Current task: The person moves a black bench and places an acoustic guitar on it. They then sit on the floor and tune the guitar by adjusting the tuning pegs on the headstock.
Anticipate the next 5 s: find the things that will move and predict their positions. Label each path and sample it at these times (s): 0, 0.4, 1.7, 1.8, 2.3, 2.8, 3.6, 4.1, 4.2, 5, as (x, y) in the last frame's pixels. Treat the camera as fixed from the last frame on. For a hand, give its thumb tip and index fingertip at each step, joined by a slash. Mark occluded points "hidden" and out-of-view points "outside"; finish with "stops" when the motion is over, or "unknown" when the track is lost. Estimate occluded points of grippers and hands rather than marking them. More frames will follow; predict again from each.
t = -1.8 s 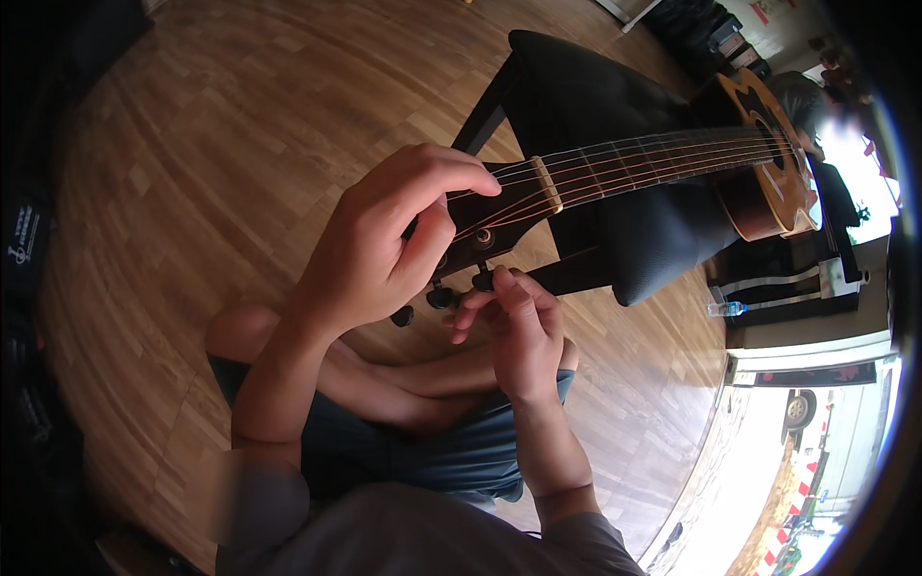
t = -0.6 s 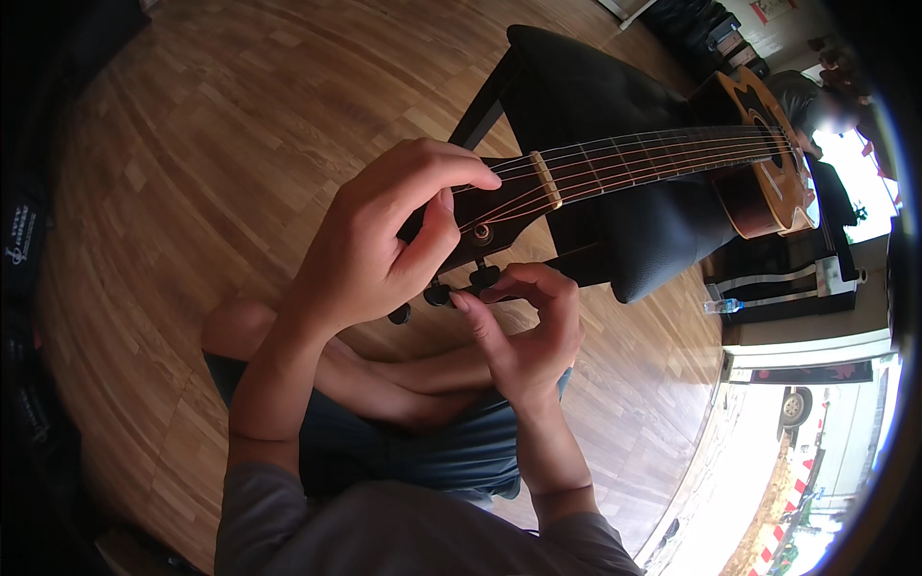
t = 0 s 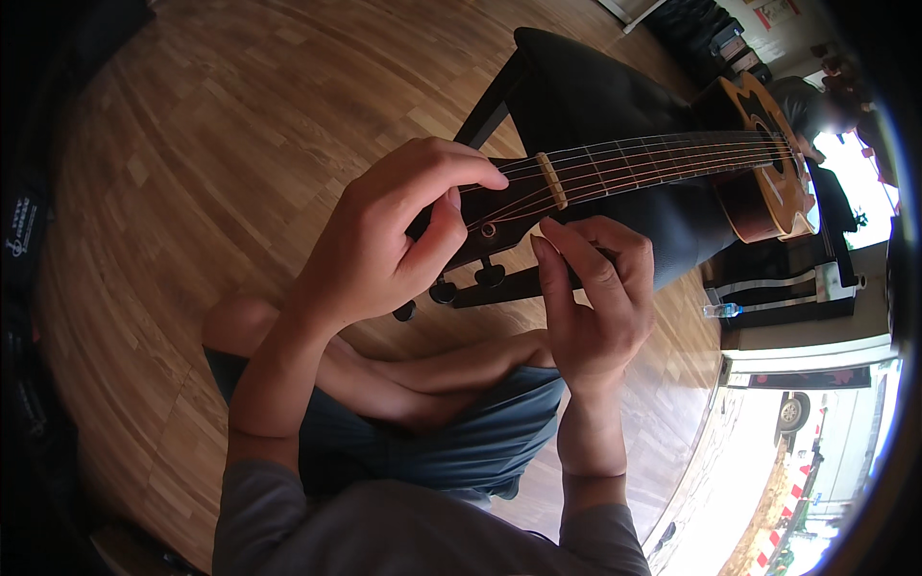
left hand: (452, 185)/(493, 179) (450, 189)/(495, 179) (487, 207)/(487, 207) (486, 206)/(488, 206) (470, 203)/(486, 206) (463, 223)/(486, 205) (488, 225)/(482, 204) (489, 234)/(483, 205) (490, 232)/(482, 206) (452, 222)/(479, 193)
right hand: (539, 252)/(549, 229) (553, 235)/(541, 201) (540, 240)/(524, 207) (542, 242)/(525, 210) (525, 238)/(526, 214) (526, 218)/(521, 204) (515, 210)/(517, 200) (513, 212)/(515, 201) (515, 214)/(515, 202) (520, 238)/(521, 211)

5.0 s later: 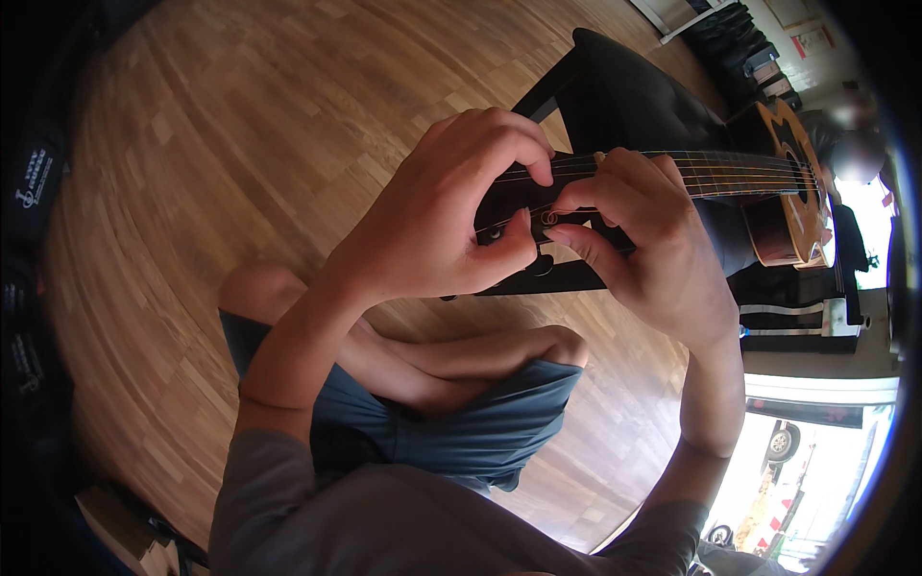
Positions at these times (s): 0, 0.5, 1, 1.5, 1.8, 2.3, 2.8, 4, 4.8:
left hand: (505, 207)/(537, 182) (492, 190)/(529, 179) (499, 194)/(525, 190) (537, 228)/(543, 193) (538, 225)/(547, 193) (539, 227)/(541, 198) (537, 231)/(534, 207) (530, 230)/(542, 210) (537, 222)/(544, 206)
right hand: (570, 231)/(576, 205) (578, 214)/(574, 199) (563, 203)/(560, 195) (567, 209)/(564, 195) (569, 210)/(571, 193) (566, 209)/(568, 191) (566, 216)/(573, 196) (568, 214)/(575, 200) (573, 209)/(577, 191)

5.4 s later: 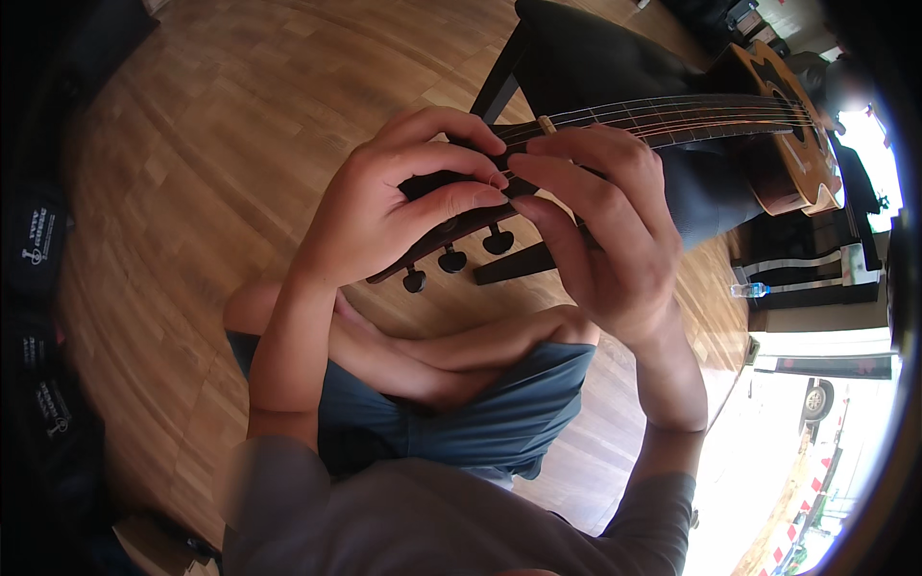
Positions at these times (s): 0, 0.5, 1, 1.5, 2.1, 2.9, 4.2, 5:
acoustic guitar: (660, 121) (648, 124) (647, 125) (639, 118) (625, 112) (625, 119) (634, 120) (633, 117)
bronze guitar string: (660, 131) (649, 136) (647, 148) (639, 134) (634, 121) (624, 115) (637, 115) (637, 113)
left hand: (484, 199)/(490, 179) (473, 198)/(490, 184) (484, 210)/(498, 190) (469, 213)/(506, 183) (451, 182)/(485, 151) (472, 202)/(483, 180) (485, 207)/(491, 184) (477, 208)/(482, 180)
right hand: (524, 200)/(532, 167) (493, 258)/(526, 228) (489, 259)/(515, 228) (516, 239)/(553, 204) (520, 213)/(523, 188) (540, 196)/(535, 181) (548, 200)/(529, 180) (535, 188)/(523, 173)

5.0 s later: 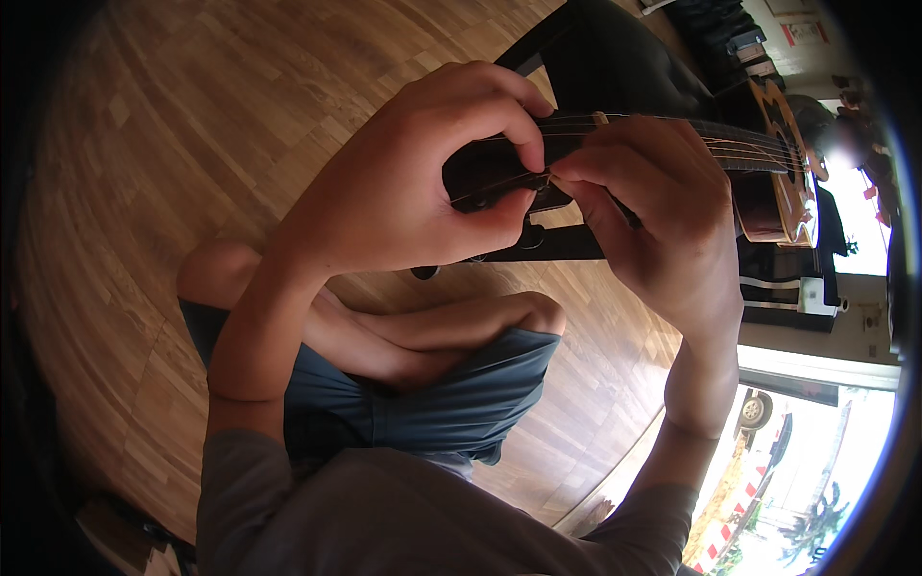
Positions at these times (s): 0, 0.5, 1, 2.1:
acoustic guitar: (697, 144) (696, 142) (700, 140) (720, 145)
bronze guitar string: (702, 141) (701, 154) (716, 147) (723, 160)
left hand: (508, 193)/(527, 165) (533, 205)/(533, 168) (518, 197)/(530, 167) (520, 215)/(545, 131)
right hand: (576, 184)/(576, 168) (573, 188)/(580, 174) (577, 195)/(573, 177) (576, 214)/(575, 177)

